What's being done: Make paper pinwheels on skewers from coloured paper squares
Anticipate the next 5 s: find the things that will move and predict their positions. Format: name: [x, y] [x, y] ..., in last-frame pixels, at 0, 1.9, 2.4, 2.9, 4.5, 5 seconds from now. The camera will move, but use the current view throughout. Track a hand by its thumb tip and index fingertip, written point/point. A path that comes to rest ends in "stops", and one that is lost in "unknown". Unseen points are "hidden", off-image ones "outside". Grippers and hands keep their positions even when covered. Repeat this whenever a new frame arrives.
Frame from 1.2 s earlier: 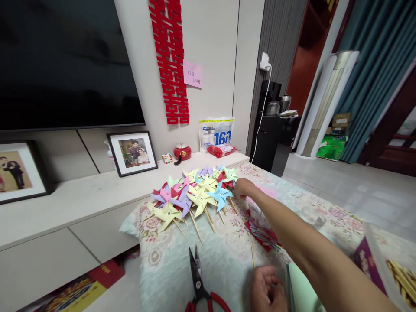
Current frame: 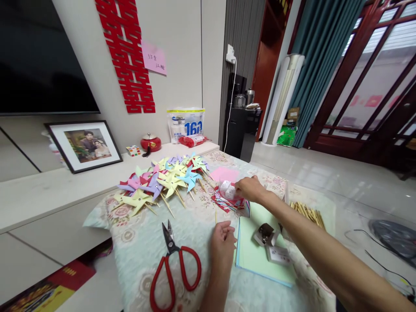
left hand: [233, 229]/[230, 224] [265, 203]/[266, 197] [266, 199]/[264, 194] unknown
right hand: [236, 194]/[239, 191] [224, 303]/[220, 311] unknown

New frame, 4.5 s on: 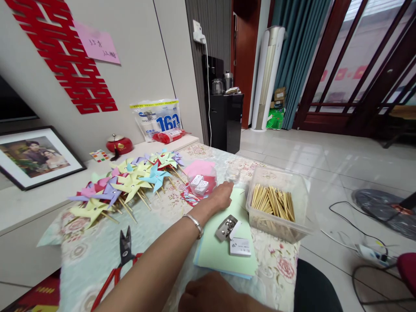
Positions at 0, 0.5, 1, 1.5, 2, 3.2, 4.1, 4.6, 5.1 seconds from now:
light green paper square: [237, 197] [238, 194] [237, 198] [233, 208] [199, 217] [188, 222] [188, 225] [182, 227] [185, 233]
left hand: [228, 199]/[233, 186] [231, 196]/[235, 183] [227, 199]/[232, 197] [220, 205]/[225, 205] [190, 220]/[189, 215] [187, 229]/[190, 208] [187, 229]/[187, 215] [191, 230]/[189, 224] [179, 229]/[177, 225]
right hand: outside [184, 303]/outside outside outside [219, 214]/[222, 178] [199, 212]/[205, 195] [201, 219]/[202, 202] [192, 229]/[187, 224] [193, 228]/[192, 233]

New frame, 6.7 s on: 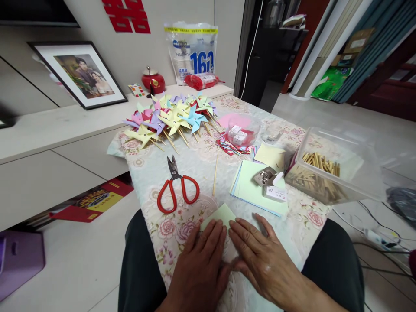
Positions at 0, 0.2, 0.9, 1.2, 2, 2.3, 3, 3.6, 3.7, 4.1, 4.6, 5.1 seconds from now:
light green paper square: [222, 218] [224, 218] [226, 221] [224, 218] [223, 220] [225, 234] [227, 227] [226, 220] [226, 219] [224, 221] stops
left hand: [224, 257]/[229, 232] [225, 259]/[228, 233] [216, 238]/[223, 227] [216, 236]/[224, 225] [214, 230]/[221, 219] [221, 230]/[226, 215] [219, 217]/[218, 223] [217, 235]/[224, 223] [221, 240]/[226, 225] [223, 242]/[225, 223] [216, 261]/[220, 230] [212, 266]/[215, 236]
right hand: [235, 257]/[227, 234] [242, 257]/[233, 235] [247, 238]/[240, 223] [236, 237]/[230, 225] [241, 219]/[233, 218] [234, 222]/[228, 227] [239, 221]/[234, 220] [236, 218]/[231, 213] [237, 219]/[230, 210] [228, 237]/[217, 215] [236, 244]/[225, 226] [236, 222]/[229, 210]

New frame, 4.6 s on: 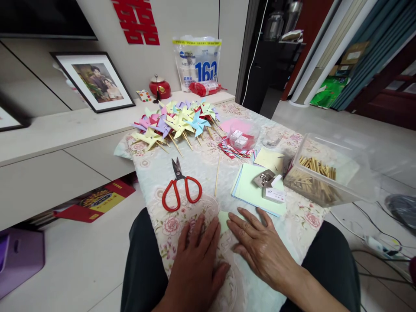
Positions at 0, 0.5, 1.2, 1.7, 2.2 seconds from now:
light green paper square: [224, 222] [224, 222] [222, 228] [201, 228] [207, 246]
left hand: [217, 257]/[221, 227] [214, 262]/[216, 233] [210, 246]/[208, 220] [192, 232]/[192, 231] [197, 240]/[197, 242]
right hand: [236, 241]/[226, 224] [237, 220]/[230, 209] [233, 227]/[236, 229] [210, 201]/[205, 203] [179, 197]/[185, 185]

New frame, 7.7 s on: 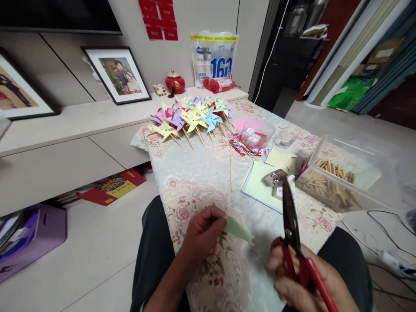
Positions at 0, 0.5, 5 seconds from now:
red-handled scissors: [294, 247] [247, 204] hidden
light green paper square: [237, 230] [229, 222] [219, 204]
left hand: [225, 219]/[225, 222] [232, 225]/[234, 222] [218, 200]/[215, 198]
right hand: [273, 279]/[268, 265] [242, 219]/[245, 217] unknown

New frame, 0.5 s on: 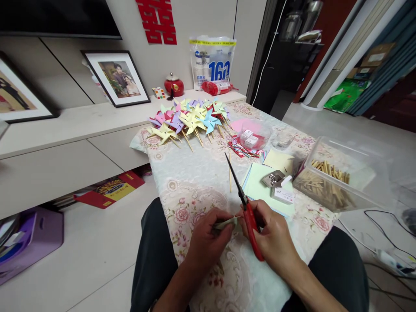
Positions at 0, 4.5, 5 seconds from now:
light green paper square: [228, 223] [218, 206] [220, 206]
left hand: [231, 226]/[233, 223] [217, 201]/[214, 200] [220, 204]/[216, 202]

